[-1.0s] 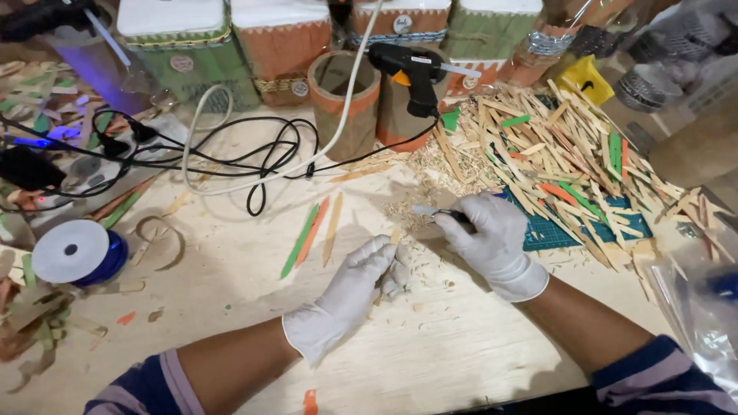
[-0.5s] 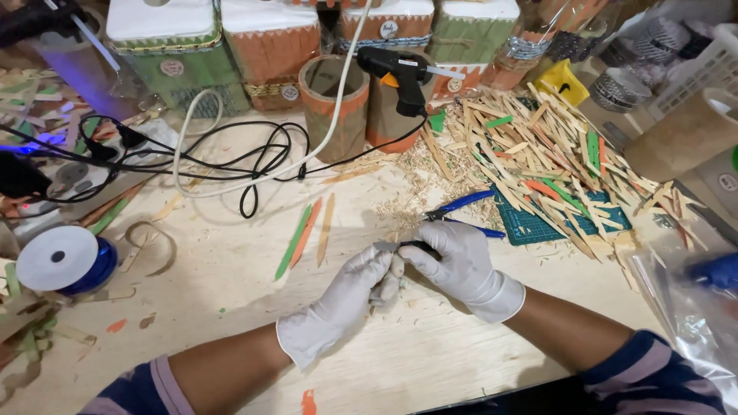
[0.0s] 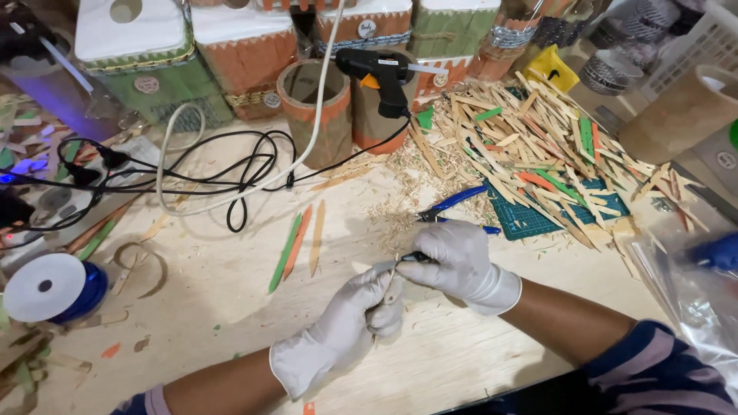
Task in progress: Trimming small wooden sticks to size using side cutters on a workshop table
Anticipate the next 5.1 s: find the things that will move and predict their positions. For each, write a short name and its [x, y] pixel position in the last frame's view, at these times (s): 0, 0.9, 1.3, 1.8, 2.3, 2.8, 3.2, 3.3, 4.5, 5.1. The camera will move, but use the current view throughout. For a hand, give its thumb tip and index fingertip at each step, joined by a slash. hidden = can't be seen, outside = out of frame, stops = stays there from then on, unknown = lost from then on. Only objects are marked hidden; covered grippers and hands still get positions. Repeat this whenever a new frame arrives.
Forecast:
black-handled craft knife: [413, 257] [406, 250] [429, 244] [454, 216] [424, 233] [411, 254] [412, 258] [411, 257] [428, 248] [409, 271]
plain wooden craft stick: [384, 293] [381, 283] [383, 276] [388, 203] [365, 260] [380, 289] [384, 289] [384, 289] [381, 284] [389, 305]
left hand: [385, 284]/[387, 297] [383, 264]/[402, 274] [389, 276]/[398, 285] [355, 246]/[341, 227] [363, 245]/[368, 252] [387, 270]/[400, 277] [388, 273]/[397, 284] [388, 272]/[397, 289] [379, 265]/[396, 279] [390, 285]/[395, 300]
right hand: [398, 266]/[421, 257] [399, 256]/[402, 250] [398, 257]/[403, 250] [432, 213]/[444, 221] [423, 242]/[422, 240] [405, 259]/[409, 266] [402, 264]/[422, 273] [402, 263]/[428, 269] [421, 256]/[409, 241] [400, 278]/[420, 270]

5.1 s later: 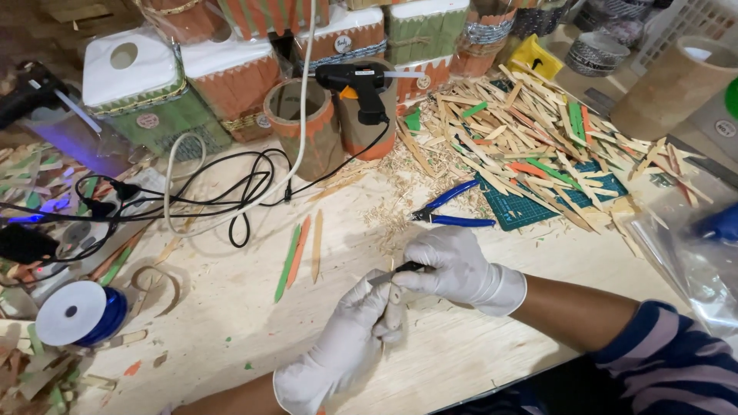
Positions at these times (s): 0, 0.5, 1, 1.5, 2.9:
black-handled craft knife: [402, 270] [477, 171] [402, 264] [405, 277] [443, 190]
plain wooden craft stick: [387, 304] [394, 314] [384, 302] [394, 323] [394, 308]
left hand: [387, 285]/[394, 299] [397, 309]/[402, 326] [385, 281]/[396, 284] [396, 301]/[401, 311] [398, 307]/[408, 316]
right hand: [393, 276]/[414, 268] [460, 166]/[476, 191] [396, 272]/[409, 267] [398, 288]/[416, 276] [440, 187]/[459, 215]

